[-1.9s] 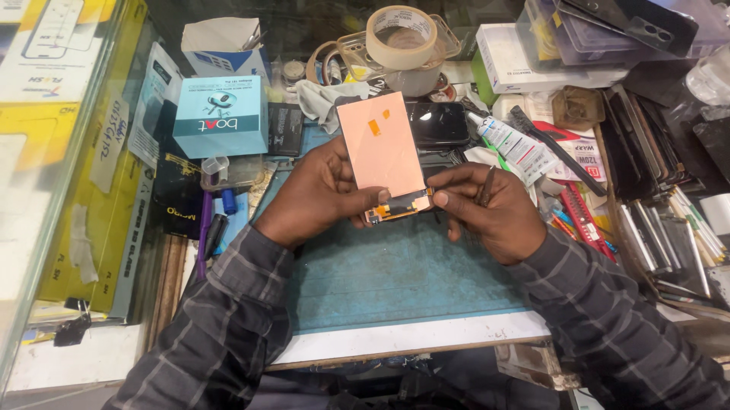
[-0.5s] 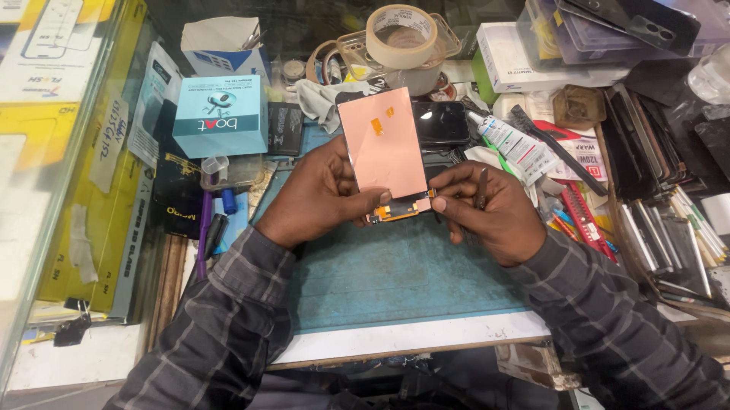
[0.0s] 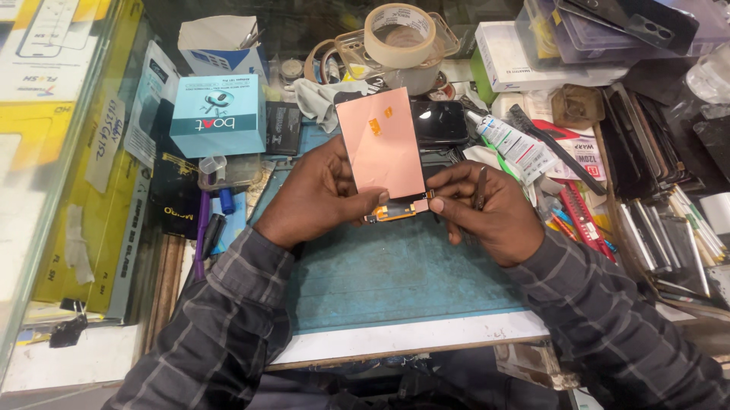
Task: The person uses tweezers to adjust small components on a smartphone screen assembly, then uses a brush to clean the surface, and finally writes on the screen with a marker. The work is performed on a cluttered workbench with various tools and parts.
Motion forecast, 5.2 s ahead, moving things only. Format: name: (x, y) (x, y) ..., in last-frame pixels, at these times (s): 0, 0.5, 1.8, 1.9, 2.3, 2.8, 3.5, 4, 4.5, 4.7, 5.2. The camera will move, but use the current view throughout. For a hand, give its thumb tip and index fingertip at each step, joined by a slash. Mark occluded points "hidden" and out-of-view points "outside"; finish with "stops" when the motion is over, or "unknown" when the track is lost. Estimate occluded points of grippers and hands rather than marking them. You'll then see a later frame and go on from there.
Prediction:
copper-backed phone screen assembly: (382, 153) (385, 154) (384, 154) (384, 154) (383, 154) (383, 156) (382, 158) (395, 150) (387, 139) (388, 141) (385, 145)
metal tweezers: (479, 191) (477, 194) (474, 197) (474, 197) (472, 197) (469, 197) (477, 190) (486, 187) (513, 191) (493, 194) (458, 232)
left hand: (384, 197)/(385, 151) (386, 197)/(383, 154) (385, 197)/(384, 152) (386, 197)/(384, 151) (384, 197)/(384, 149) (382, 200)/(383, 151) (382, 195)/(383, 149) (408, 230)/(410, 174) (385, 194)/(398, 183) (384, 198)/(396, 185) (382, 186)/(392, 192)
right hand: (436, 205)/(432, 189) (434, 204)/(431, 189) (438, 198)/(435, 186) (438, 199)/(437, 187) (439, 197)/(436, 185) (435, 200)/(434, 183) (444, 190)/(435, 185) (439, 193)/(447, 175) (553, 160)/(476, 173) (472, 180)/(455, 177) (424, 227)/(421, 210)

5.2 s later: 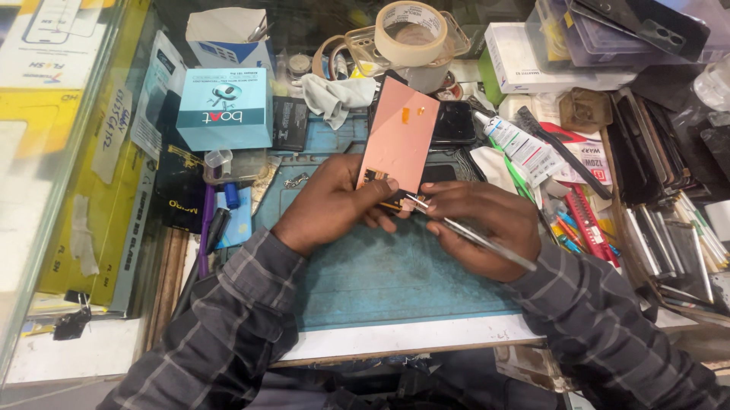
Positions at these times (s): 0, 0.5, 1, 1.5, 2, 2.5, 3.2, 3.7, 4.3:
copper-backed phone screen assembly: (399, 141) (397, 139) (400, 142) (407, 142) (418, 155) (422, 162) (431, 175) (432, 177) (435, 180)
metal tweezers: (470, 232) (467, 240) (464, 247) (474, 240) (472, 230) (462, 230) (461, 237) stops
left hand: (394, 182)/(402, 189) (396, 183)/(398, 189) (398, 185)/(405, 178) (396, 188)/(401, 156) (405, 201)/(417, 163) (405, 206)/(420, 191) (410, 212)/(424, 202) (409, 215)/(419, 212) (412, 216)/(424, 210)
right hand: (435, 226)/(433, 209) (430, 235)/(431, 220) (427, 239)/(430, 227) (436, 235)/(439, 222) (435, 226)/(437, 203) (429, 229)/(434, 212) (426, 235)/(429, 220) (425, 235)/(428, 219) (428, 238)/(433, 224)

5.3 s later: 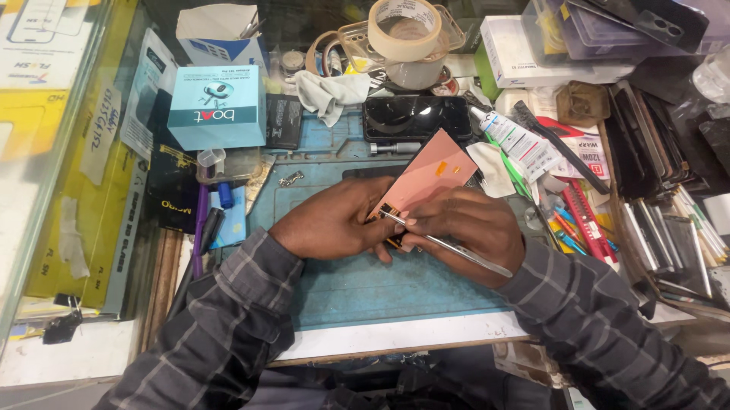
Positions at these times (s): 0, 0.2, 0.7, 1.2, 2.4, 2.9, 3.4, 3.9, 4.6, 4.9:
copper-backed phone screen assembly: (425, 182) (426, 182) (422, 181) (421, 180) (412, 172) (427, 170) (390, 250) (369, 268) (366, 261) (367, 261)
metal tweezers: (447, 244) (446, 246) (456, 242) (457, 240) (505, 223) (513, 196) (467, 227) (468, 222) (447, 254) (446, 259)
left hand: (406, 225)/(414, 205) (405, 224)/(413, 205) (403, 222)/(416, 206) (402, 221)/(416, 205) (391, 192)/(412, 178) (405, 214)/(419, 185) (385, 235)/(391, 206) (360, 254)/(349, 235) (356, 252)/(332, 240) (357, 252)/(331, 239)
right hand: (410, 249)/(415, 226) (409, 251)/(417, 229) (420, 237)/(428, 223) (420, 231)/(427, 221) (462, 191)/(460, 175) (455, 186)/(475, 169) (424, 225)/(422, 216) (487, 216)/(448, 199) (454, 264)/(443, 252) (450, 268)/(445, 259)

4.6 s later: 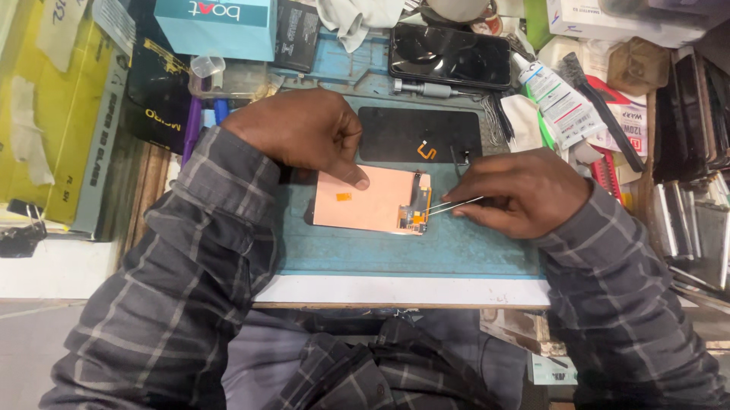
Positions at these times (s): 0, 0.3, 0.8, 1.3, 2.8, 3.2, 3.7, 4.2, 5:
metal tweezers: (459, 204) (456, 209) (457, 205) (459, 206) (462, 209) (465, 175) (508, 175) (491, 179) (481, 171)
left hand: (358, 188)/(332, 171) (360, 188)/(331, 170) (360, 190)/(333, 173) (360, 189)/(332, 172) (360, 189)/(331, 172) (362, 188)/(332, 172) (369, 182)/(327, 163) (402, 194)/(368, 166) (410, 196)/(370, 174)
right hand: (464, 215)/(453, 201) (459, 219)/(455, 209) (462, 215)/(456, 205) (462, 215)/(461, 206) (461, 220)/(457, 214) (464, 186)/(455, 147) (490, 190)/(475, 172) (451, 210)/(438, 203) (444, 205)/(437, 197)

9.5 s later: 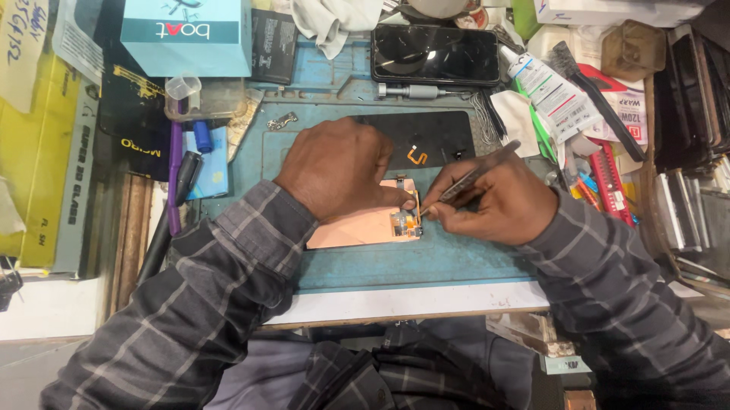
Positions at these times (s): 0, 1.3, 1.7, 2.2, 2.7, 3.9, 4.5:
metal tweezers: (470, 178) (471, 181) (472, 186) (472, 178) (471, 180) (471, 183) (469, 195)
right hand: (437, 214)/(434, 202) (439, 212)/(435, 202) (440, 220)/(434, 210) (439, 215)/(437, 202) (436, 215)/(434, 204) (435, 212)/(433, 202) (429, 226)/(422, 214)

